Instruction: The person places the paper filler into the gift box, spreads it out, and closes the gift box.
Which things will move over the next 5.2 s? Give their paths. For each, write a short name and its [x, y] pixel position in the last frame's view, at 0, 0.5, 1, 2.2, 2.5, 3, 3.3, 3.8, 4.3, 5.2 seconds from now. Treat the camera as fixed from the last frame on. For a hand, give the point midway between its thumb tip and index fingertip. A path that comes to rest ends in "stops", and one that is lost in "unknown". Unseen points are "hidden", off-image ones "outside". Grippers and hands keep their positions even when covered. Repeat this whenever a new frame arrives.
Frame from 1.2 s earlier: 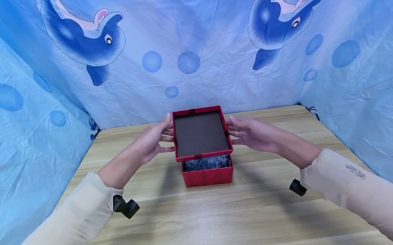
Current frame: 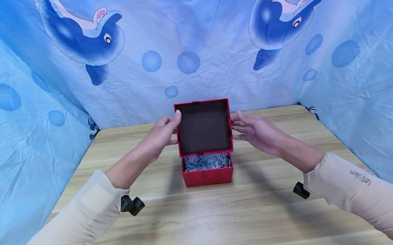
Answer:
red gift box lid with ribbon bow: [204, 128] [202, 122] [201, 119] [203, 123] [203, 124] [204, 124] [204, 126] [204, 130] [205, 139] [204, 144]
left hand: [175, 118] [170, 114] [164, 112] [172, 125] [173, 128] [173, 136] [174, 140] [174, 148] [178, 159] [179, 164]
right hand: [228, 116] [230, 111] [229, 110] [227, 124] [225, 125] [225, 126] [225, 128] [225, 135] [226, 144] [224, 151]

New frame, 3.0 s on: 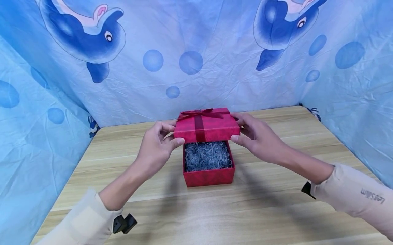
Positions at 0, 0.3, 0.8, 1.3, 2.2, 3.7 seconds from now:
red gift box lid with ribbon bow: [206, 125] [206, 127] [207, 131] [208, 140] [206, 145] [206, 156]
left hand: [175, 137] [176, 141] [176, 148] [179, 160] [181, 164] [181, 174]
right hand: [228, 128] [228, 130] [228, 136] [228, 145] [226, 152] [225, 170]

